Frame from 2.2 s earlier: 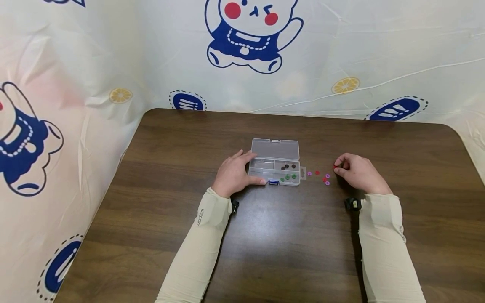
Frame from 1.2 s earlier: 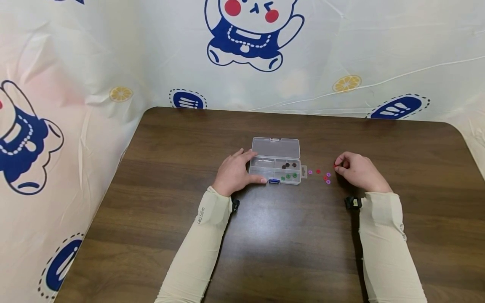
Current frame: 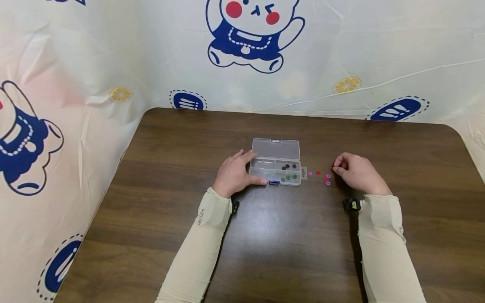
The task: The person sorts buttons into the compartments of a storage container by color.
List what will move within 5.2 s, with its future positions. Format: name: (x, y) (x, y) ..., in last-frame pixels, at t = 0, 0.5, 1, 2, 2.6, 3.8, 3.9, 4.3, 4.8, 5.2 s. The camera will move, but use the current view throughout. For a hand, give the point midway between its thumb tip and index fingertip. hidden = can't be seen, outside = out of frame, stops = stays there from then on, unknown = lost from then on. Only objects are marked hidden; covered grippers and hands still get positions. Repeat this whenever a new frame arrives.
red button: (334, 167) (332, 166) (324, 164) (308, 163) (297, 163) (276, 163) (275, 163) (271, 164) stops
right hand: (329, 169) (326, 168) (319, 165) (303, 164) (292, 163) (270, 164) (268, 164) (265, 164) stops

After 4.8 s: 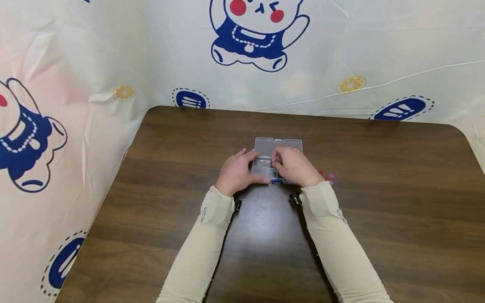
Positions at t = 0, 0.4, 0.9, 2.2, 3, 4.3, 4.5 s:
right hand: (267, 163) (267, 164) (269, 163) (301, 159) (315, 165) (315, 173) (315, 173)

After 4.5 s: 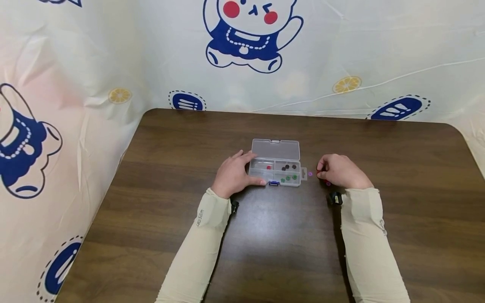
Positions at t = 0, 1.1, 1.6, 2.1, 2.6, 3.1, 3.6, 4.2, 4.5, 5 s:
red button: (318, 173) (313, 173) (314, 171) (314, 168) (310, 166) (305, 164) (294, 163) (283, 165) (278, 164) (272, 164)
right hand: (312, 174) (308, 173) (309, 172) (308, 169) (304, 168) (299, 165) (289, 164) (277, 165) (272, 166) (267, 165)

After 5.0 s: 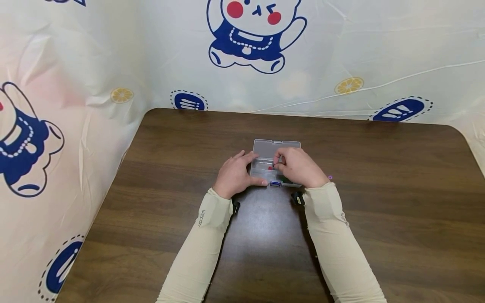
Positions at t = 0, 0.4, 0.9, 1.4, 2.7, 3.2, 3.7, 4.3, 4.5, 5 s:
red button: (274, 165) (269, 165) (265, 167) stops
right hand: (269, 165) (264, 165) (259, 166) (258, 166) (274, 165) (286, 165) (298, 165) (309, 169) (312, 170) (318, 176)

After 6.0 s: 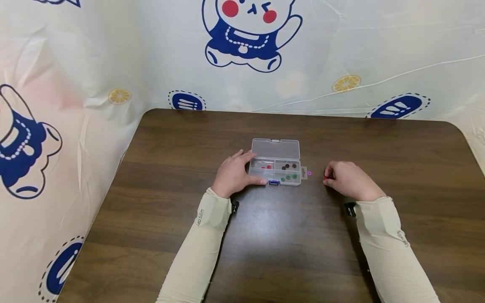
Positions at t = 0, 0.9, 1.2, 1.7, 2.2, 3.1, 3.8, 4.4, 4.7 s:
red button: (325, 178) (324, 178) (324, 177) (324, 175) (322, 171) (304, 164) (285, 164) (273, 164) (269, 164)
right hand: (318, 181) (317, 180) (318, 179) (318, 177) (315, 172) (299, 164) (280, 164) (268, 164) (264, 164)

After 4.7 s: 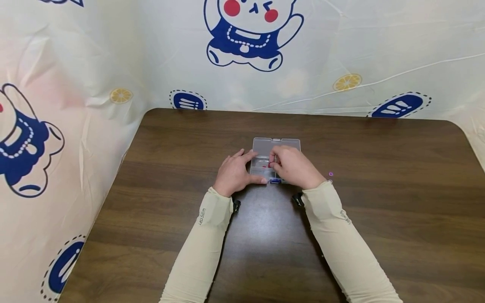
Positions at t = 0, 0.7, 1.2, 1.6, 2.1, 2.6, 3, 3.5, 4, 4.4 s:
red button: (271, 163) (262, 163) stops
right hand: (265, 163) (256, 163) (252, 164) (251, 164) (258, 162) (270, 161) (281, 162) (291, 164) (299, 167) (308, 168)

